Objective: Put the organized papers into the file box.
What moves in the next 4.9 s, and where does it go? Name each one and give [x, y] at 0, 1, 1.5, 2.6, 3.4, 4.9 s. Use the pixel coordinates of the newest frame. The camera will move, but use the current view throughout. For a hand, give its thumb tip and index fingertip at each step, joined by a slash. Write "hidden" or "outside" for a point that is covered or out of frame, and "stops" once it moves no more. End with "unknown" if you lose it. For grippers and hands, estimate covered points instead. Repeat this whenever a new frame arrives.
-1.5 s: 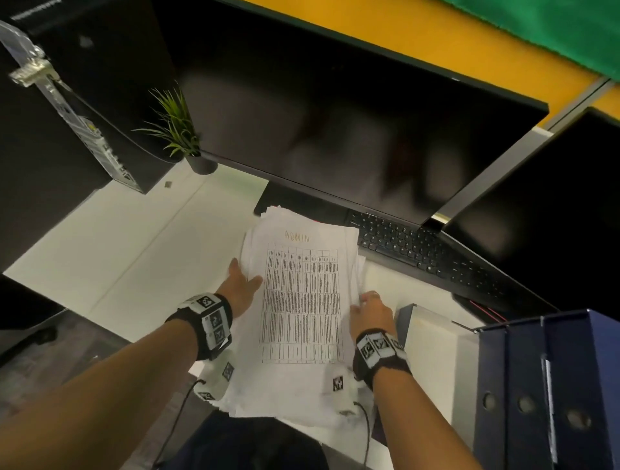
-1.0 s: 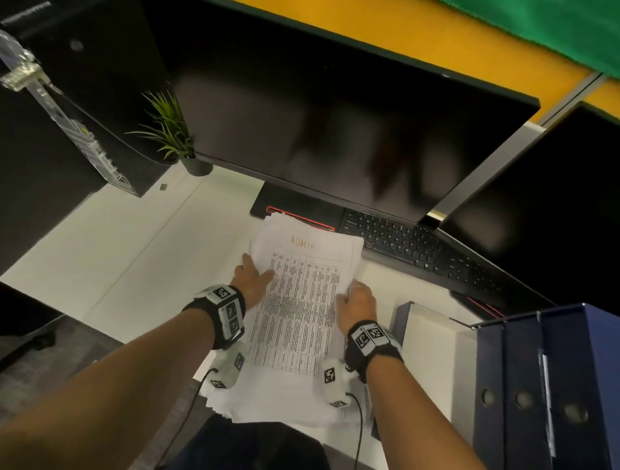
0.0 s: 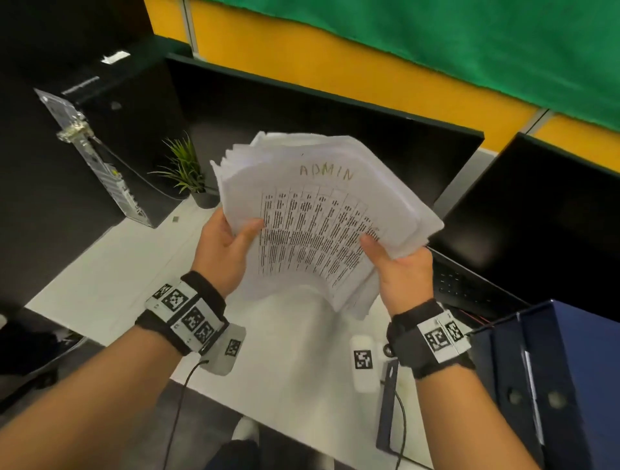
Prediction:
stack of white printed papers: [315, 223] [316, 256] [318, 253] [344, 267] [347, 269] [349, 271]
left hand: [257, 221]/[254, 200] [276, 196]/[267, 180] [275, 203]/[256, 175] [285, 239]/[290, 236] [296, 207]/[301, 215] [322, 258]/[316, 230]
right hand: [363, 245]/[374, 227] [379, 229]/[373, 223] [355, 258]/[399, 221] [382, 278]/[400, 258] [378, 274]/[400, 256] [424, 233]/[425, 227]

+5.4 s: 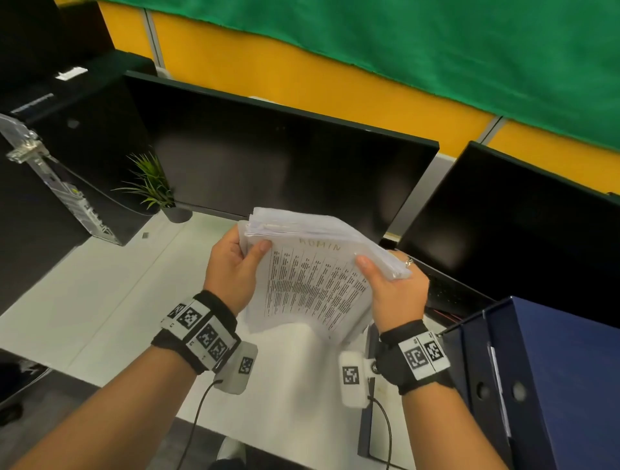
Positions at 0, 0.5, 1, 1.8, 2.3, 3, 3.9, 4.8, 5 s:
stack of white printed papers: [312, 271] [306, 270] [309, 273] [307, 271] [317, 284] [322, 256] [319, 269] [314, 275] [316, 278]
left hand: [267, 239]/[273, 227] [264, 213]/[245, 196] [264, 203]/[262, 195] [257, 194]/[257, 188] [287, 278]/[282, 219] [275, 247]/[267, 229] [271, 216]/[272, 212] [292, 247]/[284, 221] [298, 243]/[300, 216]
right hand: [359, 260]/[371, 251] [344, 268]/[366, 249] [367, 242]/[363, 239] [355, 248]/[381, 227] [355, 267]/[372, 256] [345, 285]/[353, 275] [381, 244]/[381, 240] [347, 274]/[368, 253] [349, 271]/[365, 255]

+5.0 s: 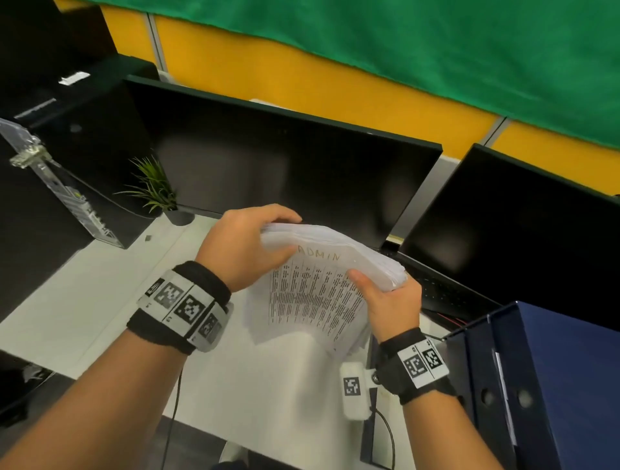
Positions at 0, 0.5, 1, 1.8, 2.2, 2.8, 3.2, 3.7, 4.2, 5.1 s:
stack of white printed papers: [318, 283] [311, 290] [315, 286] [319, 288] [328, 289] [310, 272] [296, 227] [335, 266] [323, 269] [321, 272]
left hand: [300, 248]/[301, 220] [310, 253]/[314, 242] [309, 249]/[302, 219] [306, 248]/[309, 235] [323, 275]/[326, 228] [303, 244]/[302, 228] [218, 222]/[217, 209] [270, 273]/[227, 236] [274, 249]/[275, 226] [299, 249]/[288, 226]
right hand: [351, 276]/[368, 260] [345, 278]/[357, 263] [344, 275]/[360, 257] [347, 275]/[359, 260] [351, 272]/[364, 258] [335, 257]/[340, 247] [363, 273]/[431, 286] [376, 278]/[389, 262] [375, 286]/[388, 267] [393, 239]/[393, 239]

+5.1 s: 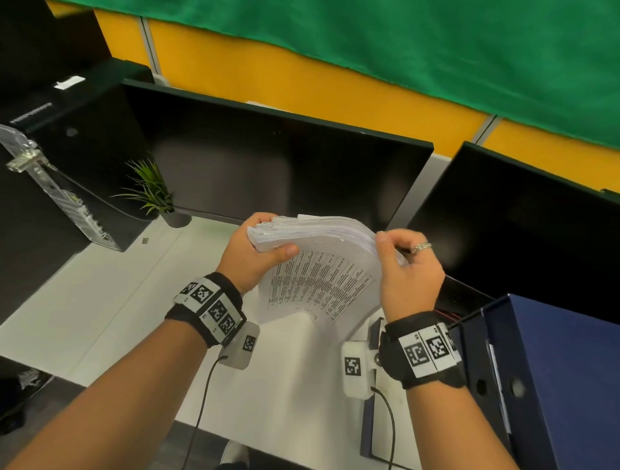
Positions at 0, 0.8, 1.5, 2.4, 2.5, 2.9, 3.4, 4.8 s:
stack of white printed papers: [318, 269] [323, 267] [326, 290] [325, 290] [321, 291] [331, 291] [322, 282] [315, 280]
left hand: [296, 247]/[285, 225] [301, 244]/[293, 223] [302, 277]/[295, 244] [278, 231]/[278, 238] [278, 222]/[280, 227] [291, 314]/[291, 250] [294, 284]/[276, 243] [291, 276]/[284, 244]
right hand: [387, 235]/[387, 235] [388, 241]/[387, 242] [361, 291]/[382, 254] [366, 280]/[401, 239] [369, 275]/[399, 241] [368, 274]/[393, 251] [358, 283]/[393, 239] [348, 280]/[372, 244]

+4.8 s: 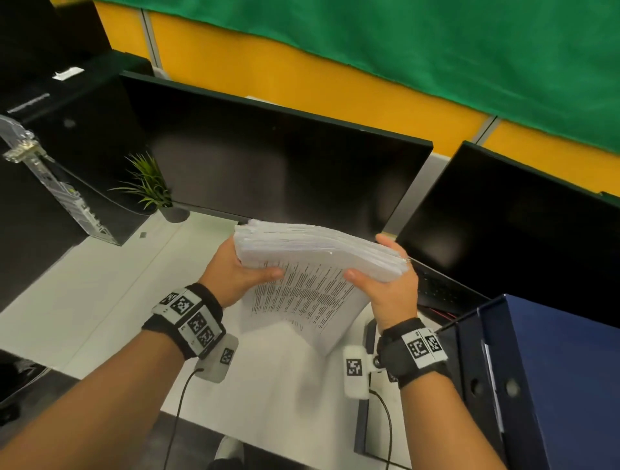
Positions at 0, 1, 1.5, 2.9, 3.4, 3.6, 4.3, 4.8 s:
stack of white printed papers: [312, 276] [317, 283] [319, 273] [295, 299] [292, 296] [294, 298] [295, 307] [302, 293]
left hand: [288, 272]/[281, 240] [289, 278]/[275, 235] [314, 266]/[314, 207] [240, 278]/[239, 267] [231, 266]/[240, 265] [230, 268]/[238, 265] [249, 280]/[251, 264] [311, 272]/[300, 269]
right hand: [345, 277]/[370, 242] [350, 289]/[376, 249] [331, 241]/[337, 237] [362, 301]/[370, 288] [358, 299]/[358, 293] [362, 299]/[361, 298] [353, 306]/[366, 267] [368, 275]/[375, 258]

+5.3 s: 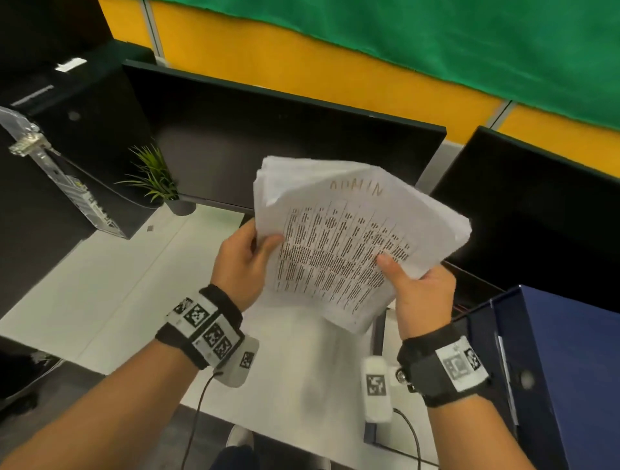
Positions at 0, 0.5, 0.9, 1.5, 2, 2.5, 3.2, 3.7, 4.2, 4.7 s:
stack of white printed papers: [341, 244] [321, 275] [328, 274] [332, 278] [324, 270] [317, 288] [305, 279] [306, 270] [323, 278] [328, 260]
left hand: [276, 237]/[278, 226] [245, 224]/[282, 213] [285, 236]/[286, 220] [308, 259]/[300, 221] [302, 268]/[288, 254] [282, 292]/[267, 230] [253, 238]/[262, 228] [254, 234]/[262, 224] [290, 262]/[286, 240] [298, 252]/[289, 239]
right hand: [381, 261]/[392, 244] [350, 292]/[368, 265] [363, 274]/[380, 253] [367, 272]/[383, 253] [349, 287]/[356, 278] [348, 293]/[367, 266] [347, 294]/[357, 277] [340, 287]/[356, 264] [355, 275]/[369, 253] [352, 276]/[365, 267]

